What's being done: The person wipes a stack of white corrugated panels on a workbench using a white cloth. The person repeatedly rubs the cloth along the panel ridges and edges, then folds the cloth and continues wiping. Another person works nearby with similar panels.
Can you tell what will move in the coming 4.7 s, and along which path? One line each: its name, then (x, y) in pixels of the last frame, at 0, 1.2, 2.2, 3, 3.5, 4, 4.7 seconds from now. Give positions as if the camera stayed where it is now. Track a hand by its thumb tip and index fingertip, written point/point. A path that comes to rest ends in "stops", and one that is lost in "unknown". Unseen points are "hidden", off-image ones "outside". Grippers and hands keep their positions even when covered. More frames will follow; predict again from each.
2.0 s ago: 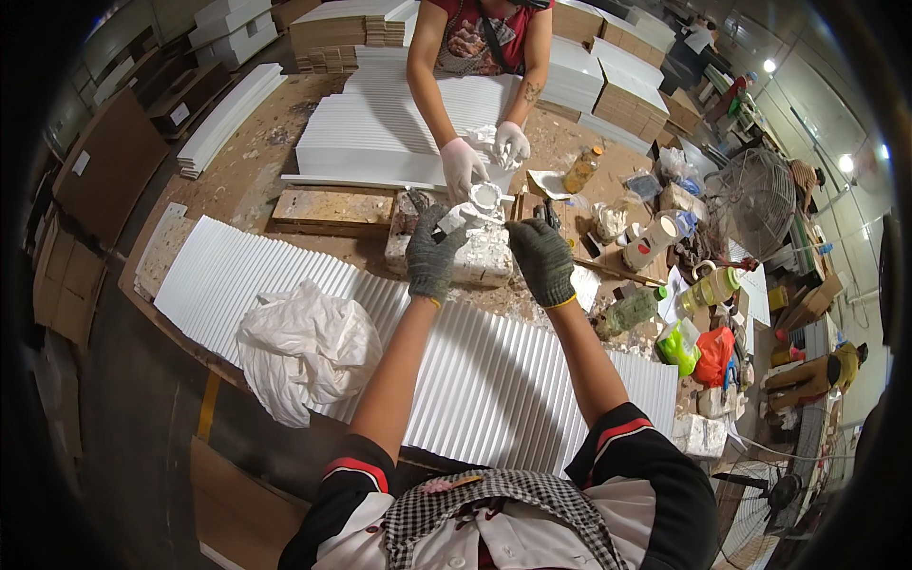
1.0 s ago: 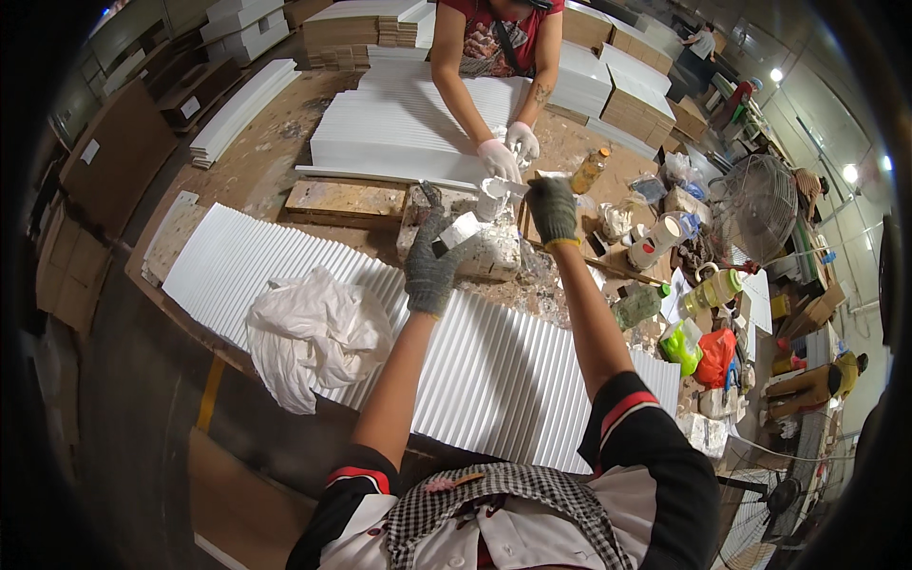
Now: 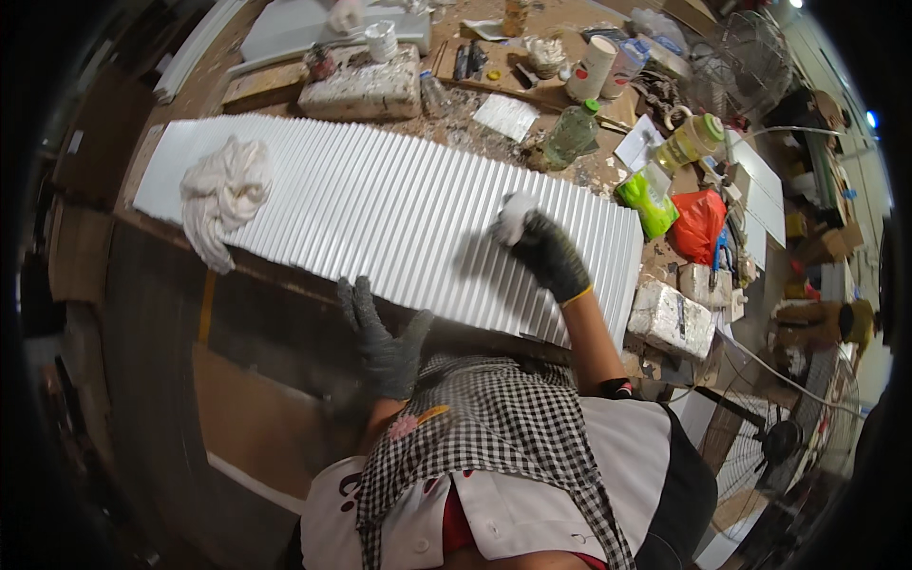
small white sanding block: (514, 217) (478, 133) (417, 294) (399, 294) (463, 134) (465, 143) (397, 275)
left hand: (425, 314)/(360, 277) (502, 323)/(507, 332) (509, 322)/(510, 322) (514, 324)/(513, 324) (511, 319)/(513, 328) (512, 325)/(503, 325) (509, 322)/(506, 324)
right hand: (528, 214)/(506, 203) (482, 137)/(475, 128) (429, 324)/(418, 298) (402, 312)/(396, 293) (464, 135)/(458, 128) (449, 140)/(461, 151) (413, 279)/(408, 272)

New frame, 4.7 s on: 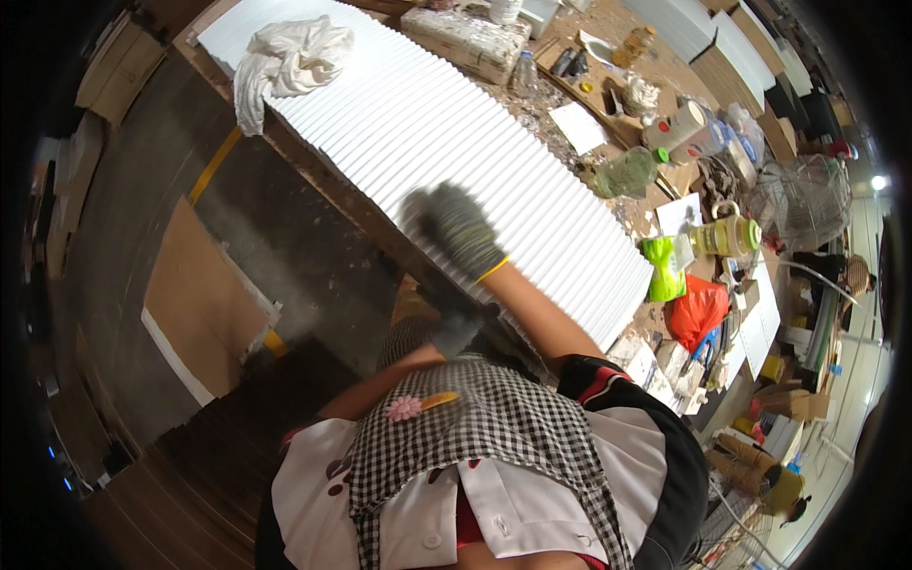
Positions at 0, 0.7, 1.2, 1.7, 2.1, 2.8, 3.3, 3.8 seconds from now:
small white sanding block: (415, 209) (439, 294) (463, 246) (518, 192) (519, 176) (446, 255) (451, 262) (435, 313)
left hand: (491, 309)/(487, 310) (491, 303)/(474, 266) (518, 329)/(508, 319) (516, 334)/(512, 329) (515, 329)/(510, 336) stops
right hand: (428, 221)/(426, 212) (447, 308)/(442, 294) (476, 266)/(460, 256) (514, 189)/(522, 200) (519, 173)/(526, 176) (456, 281)/(443, 260) (450, 296)/(448, 272) (441, 342)/(425, 319)

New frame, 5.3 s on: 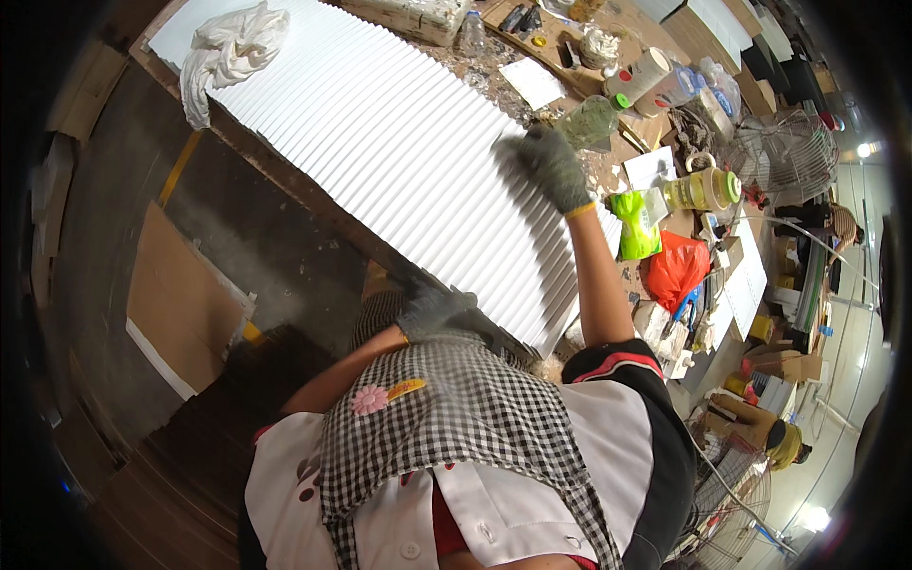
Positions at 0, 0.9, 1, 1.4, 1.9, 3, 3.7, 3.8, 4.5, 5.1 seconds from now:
small white sanding block: (512, 145) (528, 111) (503, 108) (493, 101) (465, 101) (427, 267) (554, 125) (501, 175) (525, 124) (502, 144)
left hand: (476, 305)/(469, 301) (459, 316)/(463, 312) (463, 313)/(467, 307) (472, 308)/(465, 310) (470, 297)/(465, 311) (474, 293)/(445, 252) (480, 306)/(476, 304) (484, 306)/(469, 307) (474, 315)/(472, 308) (477, 315)/(475, 299)
right hand: (509, 158)/(503, 146) (513, 121)/(513, 115) (496, 105)/(504, 110) (493, 105)/(498, 108) (467, 94)/(472, 106) (439, 292)/(426, 267) (546, 132)/(543, 122) (520, 181)/(504, 168) (509, 136)/(518, 138) (521, 161)/(502, 151)

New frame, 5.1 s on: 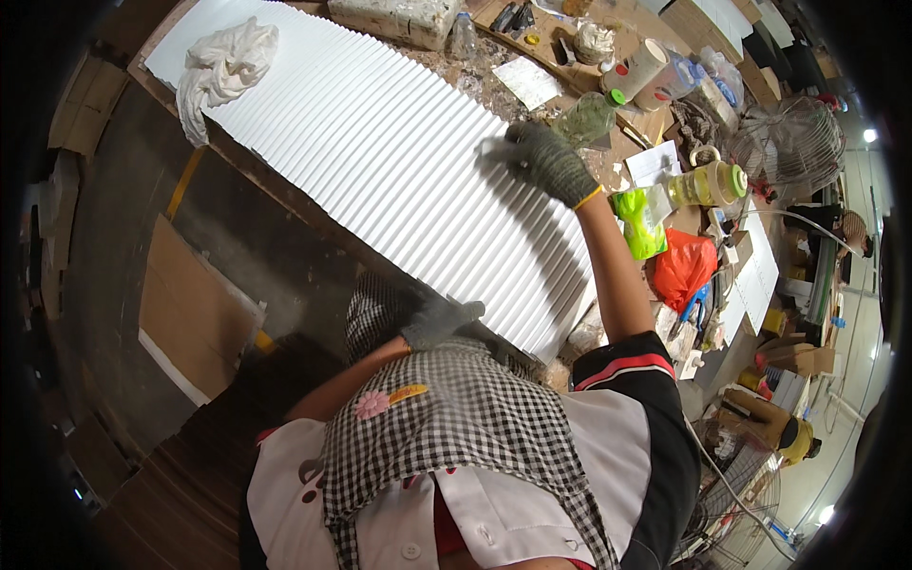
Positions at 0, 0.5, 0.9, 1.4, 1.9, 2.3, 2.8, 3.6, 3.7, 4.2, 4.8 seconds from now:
small white sanding block: (496, 148) (513, 117) (517, 110) (508, 114) (499, 145) (456, 254) (448, 250) (471, 243) (490, 221) (503, 187) (500, 218)
left hand: (478, 322)/(476, 305) (475, 320)/(471, 316) (472, 317)/(465, 314) (473, 310)/(468, 302) (476, 311)/(473, 304) (470, 314)/(476, 297) (477, 301)/(471, 289) (487, 305)/(471, 315) (486, 313)/(474, 316) (486, 307)/(476, 307) (488, 315)/(473, 315)
right hand: (516, 164)/(496, 155) (491, 130)/(500, 129) (495, 122)/(508, 130) (510, 120)/(513, 123) (511, 155)/(506, 144) (466, 263)/(468, 253) (475, 258)/(449, 262) (486, 259)/(471, 245) (491, 251)/(477, 237) (519, 207)/(503, 191) (524, 225)/(501, 209)

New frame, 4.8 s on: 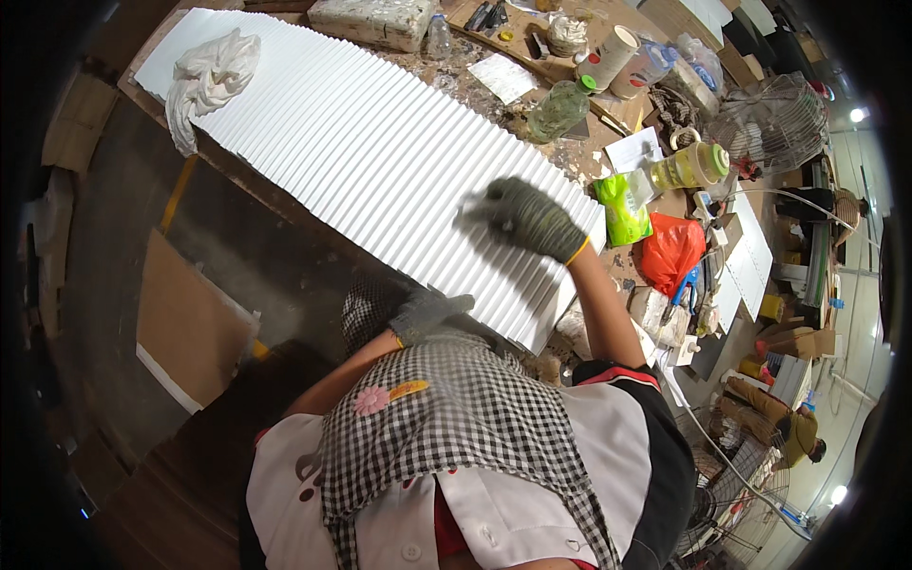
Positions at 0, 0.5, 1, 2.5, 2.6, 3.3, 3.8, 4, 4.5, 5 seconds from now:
small white sanding block: (477, 208) (474, 240) (527, 173) (442, 320) (449, 308) (406, 301) (556, 155) (482, 253) (485, 230) (464, 217)
left hand: (472, 306)/(459, 308) (469, 311)/(453, 306) (452, 300)/(445, 294) (437, 333)/(408, 297) (444, 331)/(412, 293) (507, 315)/(458, 289) (512, 312)/(488, 307) (519, 324)/(514, 328) (524, 330)/(508, 340) (517, 328)/(505, 335)
right hand: (502, 213)/(478, 199) (494, 247)/(469, 229) (525, 192)/(524, 174) (459, 313)/(455, 281) (450, 314)/(446, 281) (413, 314)/(412, 296) (548, 153)/(551, 159) (503, 257)/(480, 260) (498, 234)/(512, 218) (485, 236)/(474, 225)

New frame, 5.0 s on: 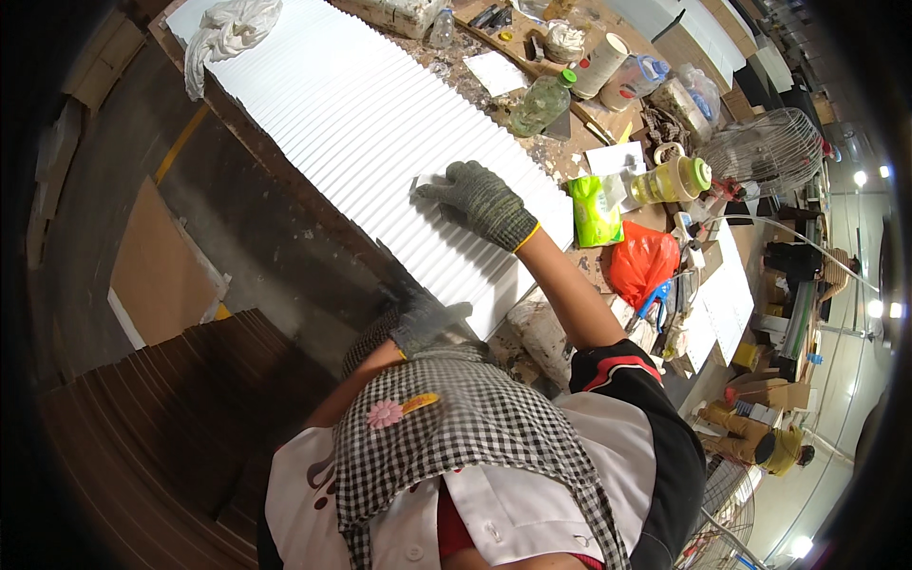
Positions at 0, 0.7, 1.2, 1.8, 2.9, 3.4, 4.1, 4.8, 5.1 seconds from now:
small white sanding block: (429, 187) (507, 118) (506, 106) (480, 97) (499, 129) (414, 259) (535, 147) (519, 175) (444, 246)
left hand: (467, 309)/(456, 318) (473, 307)/(463, 327) (467, 306)/(455, 312) (470, 308)/(456, 315) (467, 294)/(435, 287) (476, 297)/(413, 272) (469, 308)/(417, 299) (469, 313)/(447, 304) (469, 301)/(449, 286)
right hand: (446, 209)/(438, 197) (500, 121)/(513, 126) (497, 104)/(503, 109) (481, 104)/(481, 91) (503, 143)/(512, 135) (419, 273)/(416, 260) (533, 146)/(541, 159) (522, 187)/(521, 182) (446, 271)/(438, 246)

